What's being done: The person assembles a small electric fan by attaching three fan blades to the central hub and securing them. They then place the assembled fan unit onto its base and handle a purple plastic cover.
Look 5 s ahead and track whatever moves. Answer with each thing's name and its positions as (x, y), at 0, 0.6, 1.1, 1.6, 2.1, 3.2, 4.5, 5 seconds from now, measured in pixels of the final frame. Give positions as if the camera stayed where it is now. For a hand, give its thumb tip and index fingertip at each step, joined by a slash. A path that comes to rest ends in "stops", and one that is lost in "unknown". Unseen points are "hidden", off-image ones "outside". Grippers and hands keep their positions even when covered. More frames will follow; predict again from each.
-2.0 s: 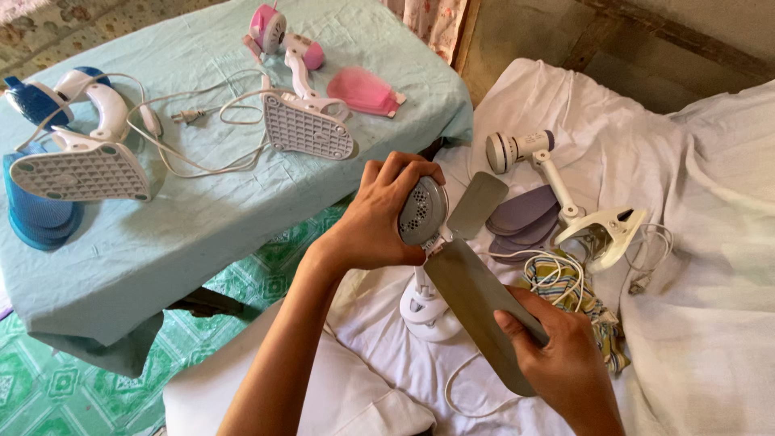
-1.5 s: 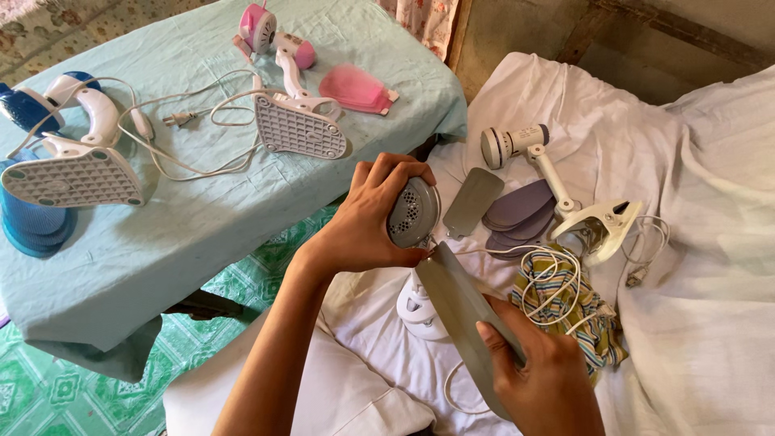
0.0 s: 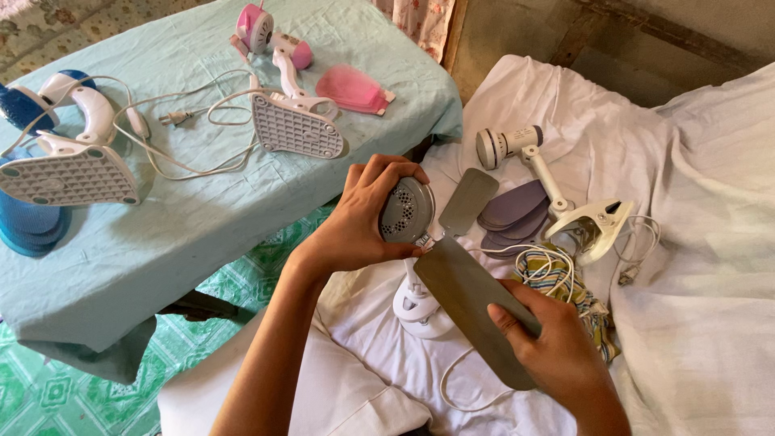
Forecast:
grey fan blade: (476, 310) (450, 317) (451, 314) (445, 320) (455, 314) (470, 294) (478, 282) (483, 282)
left hand: (420, 255)/(424, 179) (416, 254)/(430, 174) (425, 259)/(431, 175) (415, 253)/(427, 172) (426, 241)/(440, 190) (432, 227)/(433, 205) (420, 212)/(426, 196) (423, 220)/(426, 199)
right hand: (489, 307)/(492, 293) (428, 282)/(438, 246) (431, 279)/(436, 241) (421, 280)/(423, 242) (436, 279)/(439, 245) (442, 270)/(441, 212) (444, 258)/(438, 224) (443, 253)/(439, 222)

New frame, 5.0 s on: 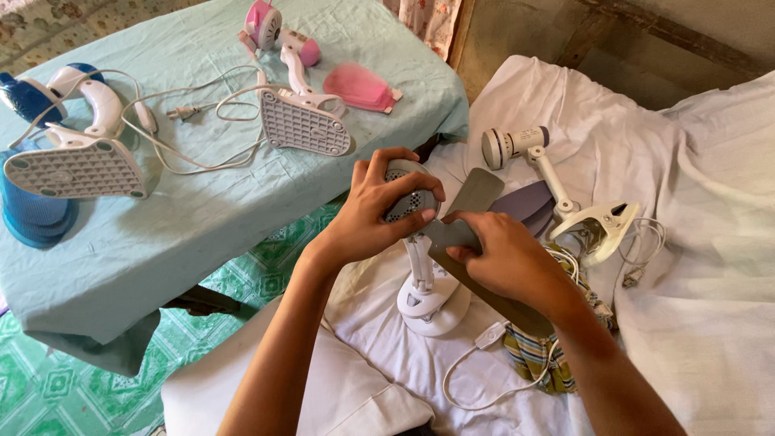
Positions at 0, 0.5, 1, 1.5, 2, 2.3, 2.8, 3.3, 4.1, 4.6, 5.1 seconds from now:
white fan with round grey hub: (411, 206) (415, 212) (412, 210) (410, 211) (417, 210) (422, 218) (419, 206) (426, 211) (424, 218) (423, 206) (460, 218)
grey fan blade: (490, 281) (514, 279) (509, 271) (508, 282) (516, 269) (520, 275) (515, 263) (517, 280) (515, 275) (516, 265) (542, 291)
left hand: (433, 218)/(437, 197) (414, 238)/(439, 187) (414, 233)/(434, 184) (415, 235)/(431, 185) (424, 233)/(437, 179) (424, 245)/(442, 191) (422, 231)/(436, 172) (432, 237)/(445, 176) (427, 245)/(442, 188) (423, 237)/(435, 153) (455, 247)/(481, 181)
right hand: (451, 251)/(448, 221) (460, 241)/(465, 219) (457, 237)/(459, 227) (446, 235)/(449, 212) (456, 234)/(460, 217) (459, 241)/(457, 225) (448, 232)/(455, 223) (449, 236)/(446, 242) (438, 237)/(451, 256) (483, 263)/(488, 254) (542, 292)/(531, 258)

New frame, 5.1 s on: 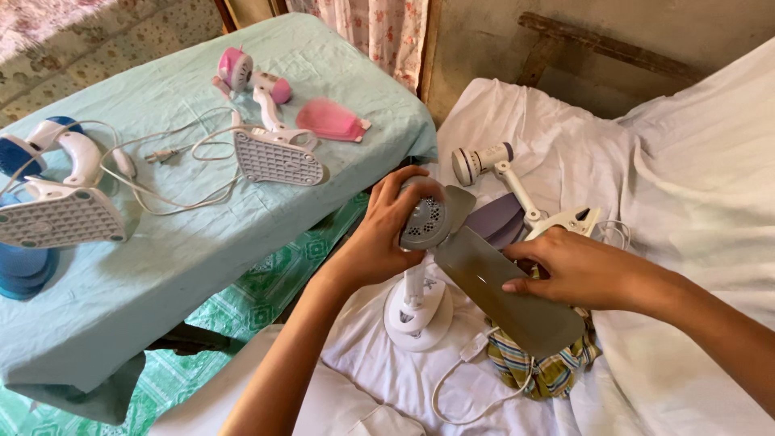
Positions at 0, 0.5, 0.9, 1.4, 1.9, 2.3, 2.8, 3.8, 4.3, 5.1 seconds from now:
white fan with round grey hub: (424, 228) (414, 213) (420, 215) (410, 217) (404, 214) (414, 224) (428, 238) (392, 213) (444, 219) (419, 228)
grey fan blade: (509, 291) (516, 202) (514, 211) (481, 282) (464, 305) (441, 324) (371, 329) (351, 301) (419, 317) (378, 318)
left hand: (423, 255)/(438, 192) (435, 232)/(392, 166) (442, 235)/(400, 170) (401, 203)/(407, 172) (420, 235)/(401, 165) (421, 258)/(418, 179) (410, 276)/(456, 193) (376, 244)/(400, 169) (437, 214)/(448, 172) (397, 214)/(391, 197)
right hand: (506, 291)/(497, 261) (554, 185)/(572, 171) (567, 193)/(570, 194) (532, 308)/(534, 299) (499, 331)/(539, 331) (489, 330)/(479, 326) (485, 293)/(457, 225) (489, 278)/(460, 220) (486, 261)/(480, 199) (530, 226)/(518, 204)

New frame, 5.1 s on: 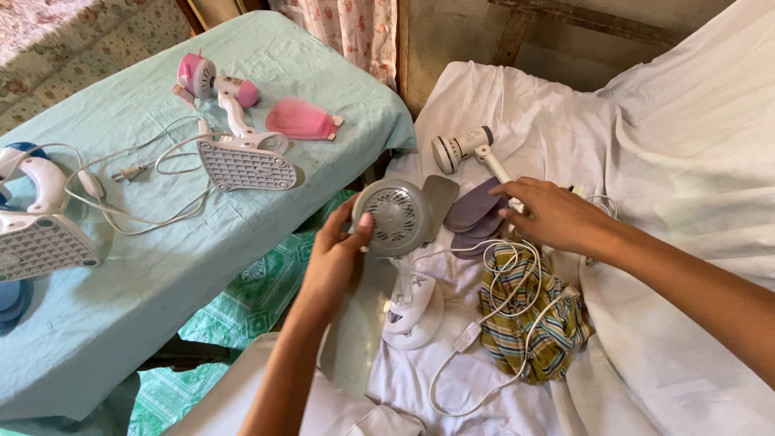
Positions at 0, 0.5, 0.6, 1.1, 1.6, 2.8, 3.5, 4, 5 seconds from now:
white fan with round grey hub: (392, 229) (364, 238) (361, 240) (360, 242) (367, 239) (391, 260) (383, 257) (387, 260) (444, 255)
grey fan blade: (357, 325) (333, 329) (330, 331) (332, 332) (337, 331) (354, 357) (361, 356) (371, 360) (467, 357)
grey fan blade: (438, 203) (438, 203) (423, 203) (417, 207) (412, 206) (489, 152) (494, 166) (474, 169) (445, 156)
left hand: (366, 217)/(361, 200) (331, 225)/(340, 210) (328, 229)/(338, 211) (330, 231)/(335, 207) (339, 229)/(341, 209) (362, 255)/(358, 221) (357, 258)/(351, 221) (360, 260)/(354, 223) (460, 274)/(421, 256)
right hand: (506, 216)/(493, 194) (420, 230)/(441, 219) (417, 228)/(437, 224) (436, 230)/(435, 230) (440, 222)/(440, 222) (462, 200)/(460, 177) (447, 211)/(448, 196) (448, 210)/(445, 197) (491, 177)/(483, 165)

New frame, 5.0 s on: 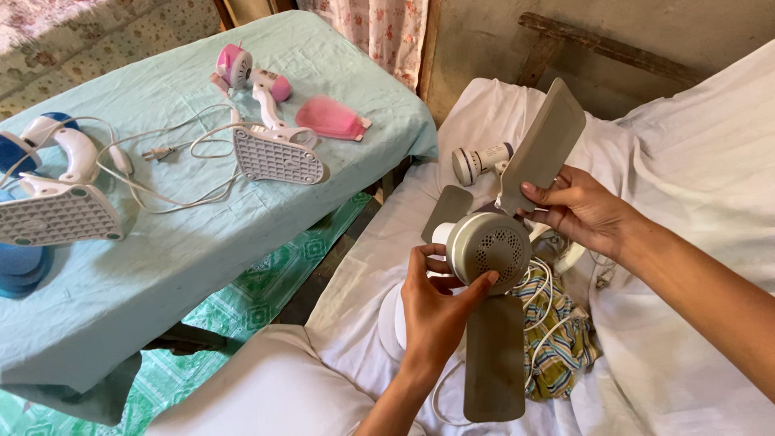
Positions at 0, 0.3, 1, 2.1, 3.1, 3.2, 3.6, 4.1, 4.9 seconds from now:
white fan with round grey hub: (478, 256) (473, 256) (425, 258) (418, 262) (433, 247) (432, 247) (409, 252) (426, 260) (482, 290)
grey fan blade: (494, 357) (488, 360) (427, 362) (433, 368) (442, 357) (441, 358) (424, 361) (444, 368) (538, 363)
grey fan blade: (544, 148) (539, 148) (540, 152) (537, 170) (543, 169) (545, 169) (539, 175) (539, 169) (544, 168)
left hand: (493, 275)/(453, 255) (488, 276)/(439, 245) (403, 271)/(385, 237) (388, 272)/(379, 248) (413, 254)/(399, 222) (409, 254)/(396, 223) (381, 257)/(375, 228) (402, 271)/(386, 239) (520, 338)/(467, 301)
right hand: (527, 186)/(519, 173) (524, 186)/(516, 175) (504, 193)/(501, 177) (487, 211)/(484, 203) (499, 202)/(497, 195) (497, 202)/(493, 196) (476, 212)/(480, 199) (488, 214)/(483, 200) (537, 224)/(523, 207)

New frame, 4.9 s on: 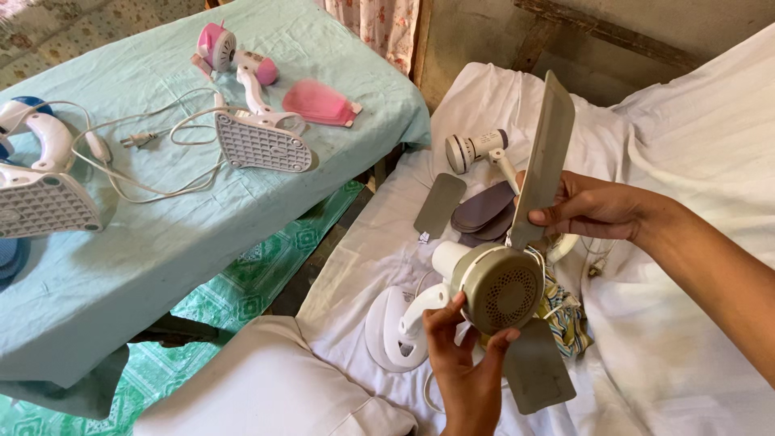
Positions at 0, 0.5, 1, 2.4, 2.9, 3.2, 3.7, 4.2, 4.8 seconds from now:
white fan with round grey hub: (478, 286) (475, 281) (479, 301) (430, 252) (397, 245) (403, 243) (416, 249) (407, 254) (412, 255)
grey fan blade: (535, 361) (529, 359) (533, 380) (483, 348) (430, 359) (436, 355) (436, 362) (420, 364) (428, 364)
left hand: (517, 335)/(463, 297) (511, 328)/(450, 287) (518, 356)/(460, 321) (419, 275)/(385, 242) (368, 255)/(363, 222) (372, 253)/(371, 220) (385, 257)/(386, 223) (374, 261)/(377, 226) (382, 262)/(382, 224)
right hand: (535, 218)/(521, 200) (530, 214)/(516, 197) (541, 239)/(536, 216) (495, 197)/(488, 187) (495, 197)/(487, 190) (490, 196)/(486, 190) (492, 199)/(489, 190) (490, 204)/(488, 196) (486, 205)/(487, 197)

